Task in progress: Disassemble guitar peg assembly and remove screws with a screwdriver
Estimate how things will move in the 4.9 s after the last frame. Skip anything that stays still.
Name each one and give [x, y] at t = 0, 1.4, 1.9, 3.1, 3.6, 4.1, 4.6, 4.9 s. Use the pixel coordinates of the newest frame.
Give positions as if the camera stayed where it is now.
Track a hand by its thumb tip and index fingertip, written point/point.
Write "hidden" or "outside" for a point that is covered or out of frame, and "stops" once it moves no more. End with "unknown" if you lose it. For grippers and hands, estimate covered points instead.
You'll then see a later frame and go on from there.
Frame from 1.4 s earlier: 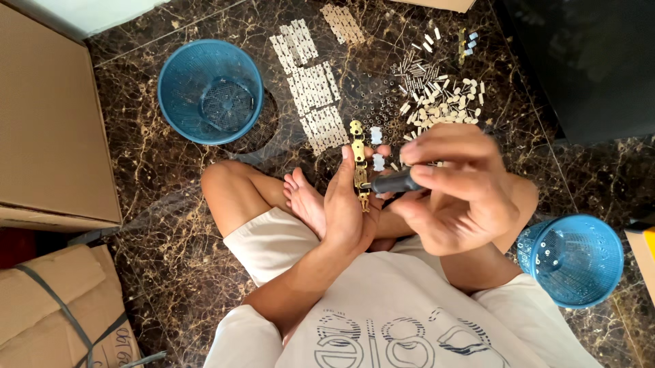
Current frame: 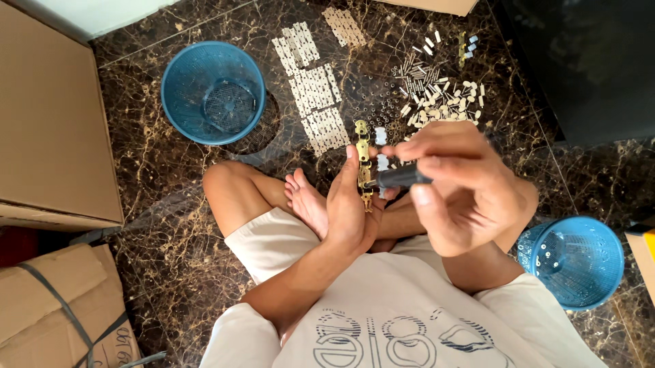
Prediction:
black-handled screwdriver: [399, 178] [395, 179] [397, 180] [398, 181] [498, 185] hidden hidden hidden
gold guitar tuner plate assembly: [364, 167] [362, 167] [362, 168] [362, 167] [350, 164] [349, 164] [365, 171] [365, 207]
tuning peg with white knob: [381, 136] [378, 138] [379, 137] [378, 136] [364, 134] [365, 133] [389, 146] [392, 152]
tuning peg with white knob: [383, 162] [380, 164] [381, 163] [380, 162] [368, 161] [368, 161] [383, 173] [384, 178]
tuning peg with white knob: hidden hidden hidden hidden [369, 187] [369, 188] [377, 200] [381, 210]
left hand: [351, 147]/[375, 152] [349, 149]/[372, 156] [349, 149]/[374, 155] [348, 148]/[373, 154] [335, 149]/[359, 152] [331, 148]/[356, 152] [355, 150]/[382, 167] [362, 152]/[384, 167]
right hand: [416, 188]/[423, 165] [399, 185]/[423, 163] [413, 187]/[420, 168] [414, 186]/[423, 163] [550, 197]/[584, 168] [371, 185]/[370, 180] [405, 184]/[406, 184] [367, 212]/[375, 202]

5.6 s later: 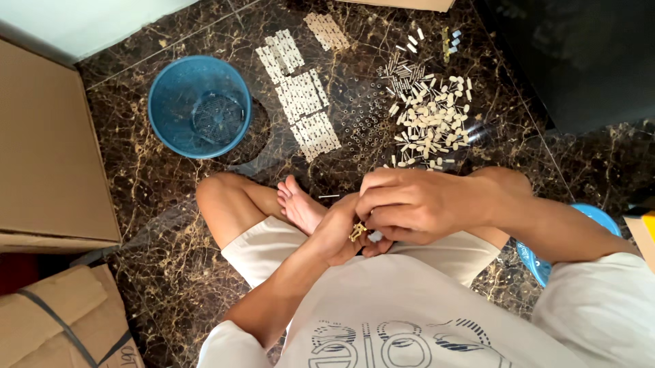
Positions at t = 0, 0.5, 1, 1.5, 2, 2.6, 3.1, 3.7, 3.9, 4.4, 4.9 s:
gold guitar tuner plate assembly: [358, 229] [362, 195] [362, 191] [362, 173] [377, 180] [349, 182] [355, 189] [358, 190] [358, 191] [353, 194] [346, 175]
tuning peg with white knob: [386, 170] [393, 179] [390, 175] [387, 157] [395, 160] [365, 164] [371, 174] [376, 176] [376, 176] [371, 180] [362, 154]
tuning peg with white knob: [375, 194] [378, 201] [378, 197] [378, 179] [389, 183] [362, 186] [366, 193] [370, 195] [369, 196] [366, 199] [361, 176]
tuning peg with white knob: [375, 236] [364, 222] [366, 217] [369, 199] [384, 205] [360, 206] [361, 212] [364, 213] [364, 213] [361, 217] [360, 197]
left hand: [374, 196]/[385, 212] [361, 174]/[383, 194] [362, 171]/[383, 190] [359, 155]/[382, 171] [376, 163]/[379, 164] [347, 172]/[361, 171] [352, 175]/[368, 179] [358, 177]/[371, 182] [360, 177]/[372, 184] [354, 181]/[368, 187] [341, 169]/[359, 161]
right hand: [370, 229]/[377, 229] [462, 80]/[464, 84] [482, 93]/[479, 91] [498, 97]/[499, 87] [376, 163]/[372, 169] [421, 131]/[412, 135] [475, 107]/[479, 111] [466, 113]/[471, 112] [463, 114]/[468, 113] [463, 111]/[470, 110] [392, 148]/[385, 145]

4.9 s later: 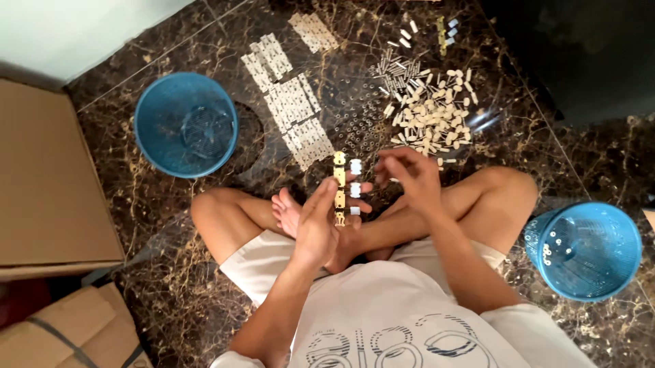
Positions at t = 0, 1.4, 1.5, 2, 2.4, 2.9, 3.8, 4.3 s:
gold guitar tuner plate assembly: [340, 189] [342, 193] [341, 192] [336, 193] [335, 195] [338, 191] [338, 183] [329, 181]
tuning peg with white knob: [355, 167] [362, 189] [362, 189] [396, 161] hidden hidden hidden hidden
tuning peg with white knob: [355, 189] [347, 215] [346, 216] [347, 212] [353, 201] [353, 196] hidden hidden
tuning peg with white knob: [355, 211] hidden hidden hidden [350, 223] [350, 221] [349, 209] [395, 183]
left hand: [333, 184]/[352, 173] [336, 200]/[350, 207] [336, 198]/[350, 207] [332, 195]/[350, 202] [335, 209]/[349, 183] [334, 202]/[350, 186] [320, 200]/[327, 184] [323, 194]/[333, 177]
right hand: [386, 159]/[378, 155] [357, 194]/[360, 201] [358, 192]/[359, 198] [404, 160]/[400, 151] [360, 198]/[357, 172] [347, 204]/[354, 194] [343, 220]/[345, 199] [394, 175]/[393, 175]

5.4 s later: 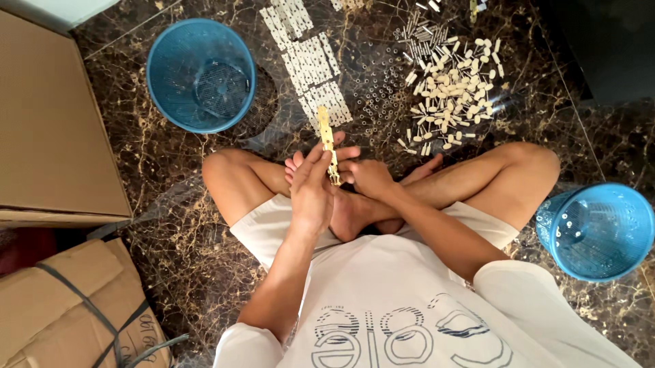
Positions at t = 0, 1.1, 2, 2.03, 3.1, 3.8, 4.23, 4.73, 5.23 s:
gold guitar tuner plate assembly: [329, 145] [353, 136] [523, 80] [524, 80] [508, 52] [506, 57] [507, 52] [518, 52] [518, 52]
left hand: [330, 153]/[340, 137] [361, 150]/[363, 128] [333, 170]/[335, 163] [333, 170]/[335, 163] [332, 174]/[337, 167] [331, 177]/[338, 170] [333, 175]/[340, 169] [336, 174]/[342, 168] [339, 176]/[346, 169]
right hand: [350, 177]/[352, 175] [370, 162]/[374, 141] [523, 91]/[521, 98] [522, 92]/[521, 98] [501, 65]/[507, 77] [525, 62]/[526, 44] [517, 67]/[521, 45] [583, 69]/[589, 60] [524, 264]/[553, 272]

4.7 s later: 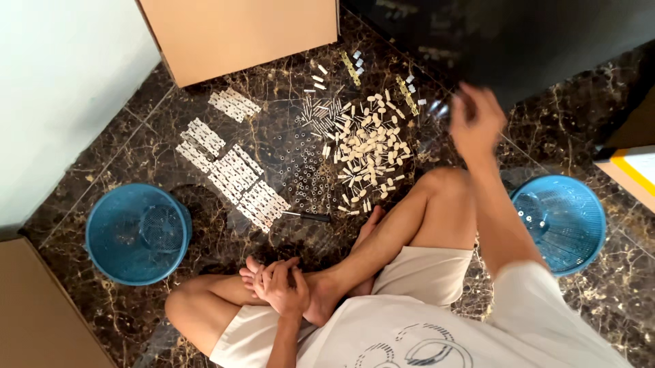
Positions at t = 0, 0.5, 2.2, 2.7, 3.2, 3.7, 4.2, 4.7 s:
gold guitar tuner assembly with white knobs: hidden [553, 337] hidden hidden [542, 311] [529, 274] [515, 232] [499, 185]
right hand: [458, 101]/[459, 92] [508, 274]/[541, 269] unknown

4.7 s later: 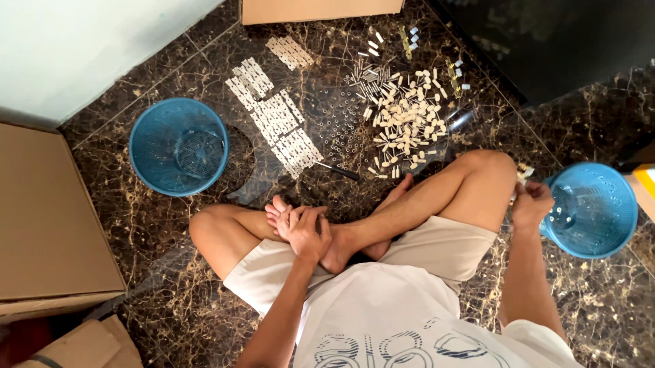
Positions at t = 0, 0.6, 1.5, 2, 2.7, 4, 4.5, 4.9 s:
gold guitar tuner assembly with white knobs: [523, 175] [375, 170] [334, 203] [333, 204] [327, 209] [330, 194] [302, 207] [287, 208]
left hand: [319, 216]/[325, 209] [316, 212]/[320, 204] [320, 213]/[316, 201] [322, 210]/[311, 207] [321, 212]/[313, 209] [318, 179]/[320, 177] [295, 198]/[304, 188] [277, 198]/[285, 187]
right hand: [519, 181]/[526, 183] [382, 179]/[381, 167] [342, 205]/[340, 193] [342, 208]/[347, 204] [332, 218]/[335, 210] [333, 182]/[335, 177] [349, 166]/[351, 165] [345, 179]/[351, 169]

